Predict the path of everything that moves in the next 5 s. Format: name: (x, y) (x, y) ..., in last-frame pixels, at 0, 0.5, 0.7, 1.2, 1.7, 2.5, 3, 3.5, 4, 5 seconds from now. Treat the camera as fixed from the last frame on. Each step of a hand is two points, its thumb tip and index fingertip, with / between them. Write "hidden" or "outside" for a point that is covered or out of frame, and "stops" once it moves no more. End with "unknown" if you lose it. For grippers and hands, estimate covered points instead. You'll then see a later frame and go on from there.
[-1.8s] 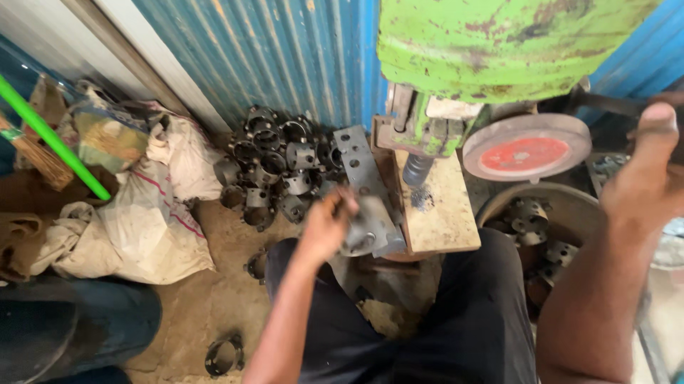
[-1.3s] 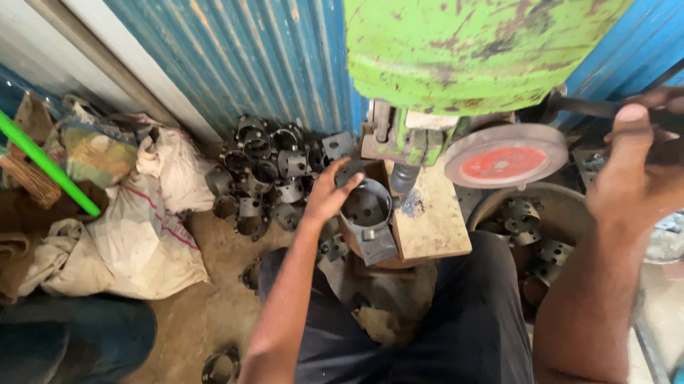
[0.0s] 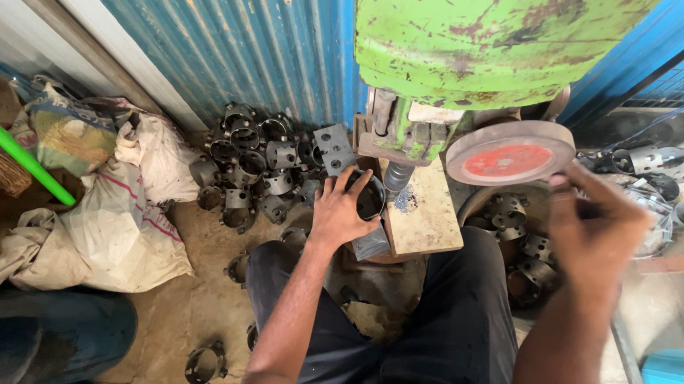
drill press feed lever: (558, 123) (578, 83) (568, 86) (562, 93) (559, 95) (559, 91) (557, 95) (554, 91) (578, 132) (567, 126)
left hand: (375, 221)/(368, 171) (376, 223)/(368, 172) (375, 221)/(362, 165) (377, 219)/(354, 165) (375, 220)/(362, 167) (374, 220)/(363, 166) (374, 220)/(362, 167) (373, 218)/(362, 165) (385, 211)/(347, 162) (375, 220)/(354, 167)
right hand: (557, 179)/(563, 159) (507, 171)/(506, 159) (522, 167)/(514, 161) (534, 160)/(517, 163) (533, 159)/(518, 159) (531, 156)/(517, 149) (533, 159)/(516, 156) (531, 156)/(515, 153) (647, 165)/(660, 135) (636, 144)/(603, 150)

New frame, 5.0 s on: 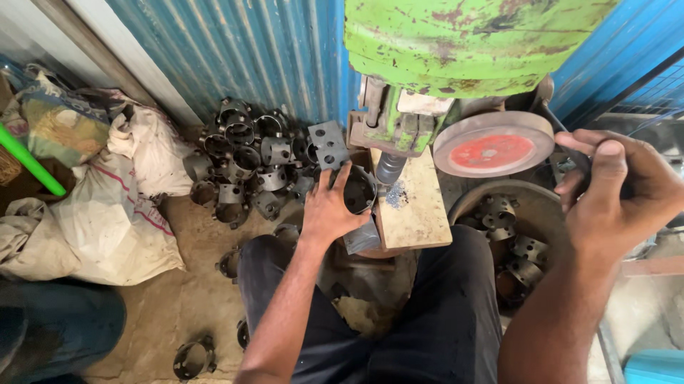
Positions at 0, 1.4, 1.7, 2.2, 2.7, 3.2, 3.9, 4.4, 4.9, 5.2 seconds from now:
drill press feed lever: (550, 123) (541, 96) (543, 95) (543, 94) (542, 94) (542, 89) (553, 123) (548, 124) (542, 110) (540, 107)
left hand: (366, 215)/(347, 162) (368, 215)/(346, 163) (366, 217)/(347, 163) (365, 214)/(346, 162) (365, 213)/(346, 162) (365, 212)/(346, 159) (365, 199)/(314, 177) (368, 215)/(348, 159) stops
right hand: (615, 140)/(584, 146) (511, 163)/(493, 175) (511, 163)/(491, 173) (510, 164)/(491, 171) (509, 158)/(489, 168) (519, 157)/(519, 136) (606, 130)/(588, 137) (581, 140)/(572, 135) (562, 154)/(556, 146) (556, 162)/(552, 153)

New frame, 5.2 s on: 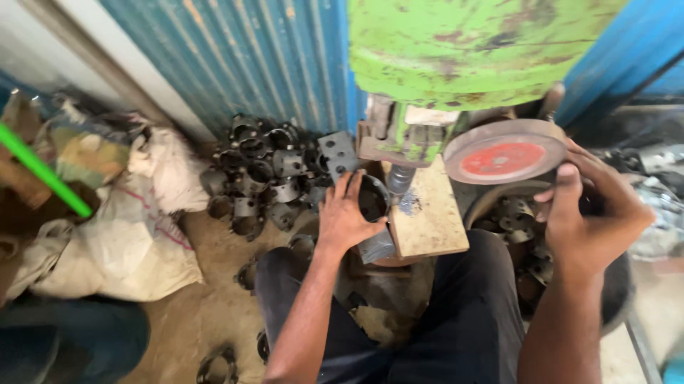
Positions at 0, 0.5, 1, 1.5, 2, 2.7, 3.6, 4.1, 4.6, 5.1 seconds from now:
metal ring collar with holes: (369, 198) (369, 198) (369, 200) (368, 199) (369, 198) (367, 198) (359, 212) (368, 196) stops
drill press feed lever: (552, 109) (556, 94) (560, 93) (556, 92) (555, 91) (553, 90) (566, 114) (554, 114) (553, 106) (555, 91)
left hand: (383, 222)/(358, 170) (382, 222)/(358, 169) (381, 223)/(357, 171) (381, 223)/(357, 170) (381, 223)/(357, 170) (380, 222)/(357, 170) (370, 243)/(360, 182) (381, 222)/(361, 170) stops
right hand: (571, 164)/(567, 155) (549, 163)/(554, 150) (533, 161)/(521, 161) (532, 159)/(520, 158) (531, 158)/(518, 156) (529, 157)/(515, 159) (661, 125)/(629, 115) (565, 180)/(563, 138) (560, 178)/(558, 136) (539, 178)/(544, 141)

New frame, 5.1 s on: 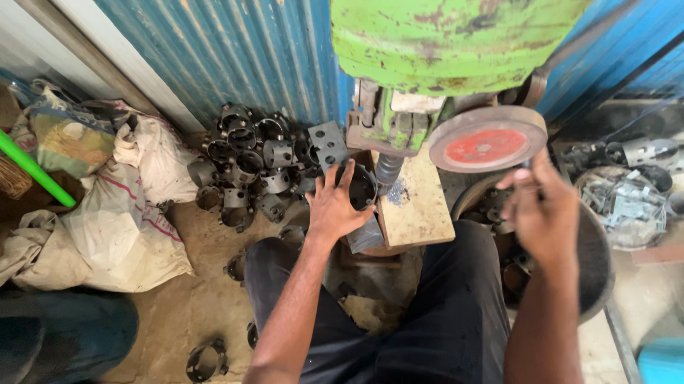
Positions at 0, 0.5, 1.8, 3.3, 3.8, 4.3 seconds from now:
metal ring collar with holes: (357, 188) (356, 187) (354, 188) (355, 189) (355, 188) (292, 193)
drill press feed lever: (540, 81) (541, 82) (541, 81) (540, 82) (540, 82) (563, 109)
left hand: (371, 212)/(350, 160) (373, 210)/(349, 159) (372, 210)/(349, 161) (373, 209)/(348, 160) (372, 211)/(349, 161) (305, 176)/(296, 162)
right hand: (523, 168)/(528, 131) (519, 145)/(498, 154) (519, 146)/(505, 145) (518, 146)/(504, 164) (532, 158)/(537, 133) (622, 134)/(597, 111)

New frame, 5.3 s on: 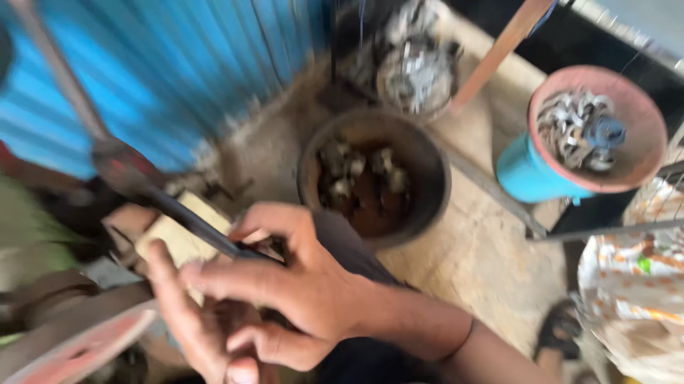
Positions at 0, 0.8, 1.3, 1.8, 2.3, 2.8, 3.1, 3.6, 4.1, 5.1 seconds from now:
metal ring collar with holes: hidden (340, 151) (346, 178) (269, 253) (171, 348) (156, 329) (174, 350) stops
drill press feed lever: (128, 171) (122, 202) (163, 190) (103, 203) (125, 185) (130, 179) (125, 179) (127, 177) (123, 174) (183, 171)
left hand: (227, 350)/(153, 242) (246, 284)/(215, 243) (310, 293)/(260, 240) (317, 265)/(241, 199) (346, 252)/(296, 206) (324, 251)/(296, 200) (313, 270)/(289, 212) (285, 272)/(272, 220) (289, 273)/(274, 220) (316, 354)/(272, 304)
right hand: (249, 341)/(205, 275) (323, 144)/(320, 143) (358, 158)/(349, 146) (283, 298)/(256, 281) (175, 354)/(176, 339) (239, 256)/(230, 242) (297, 263)/(276, 239) (461, 205)/(427, 209) (598, 308)/(569, 307) (293, 189)/(254, 182)

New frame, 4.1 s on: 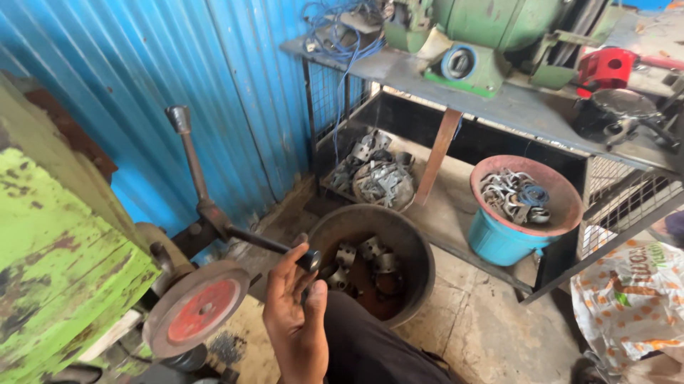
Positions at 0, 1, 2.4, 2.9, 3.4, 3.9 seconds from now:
drill press feed lever: (214, 219) (242, 222) (240, 211) (237, 214) (232, 205) (237, 214)
left hand: (318, 279)/(303, 247) (346, 328)/(311, 294) outside/(169, 368) (226, 383)/(167, 368) outside/(169, 367) outside/(167, 368)
right hand: (586, 330)/(568, 342) (311, 234)/(279, 242) (263, 235)/(240, 231) (260, 240)/(235, 235) (252, 250)/(231, 237) (260, 239)/(247, 241)

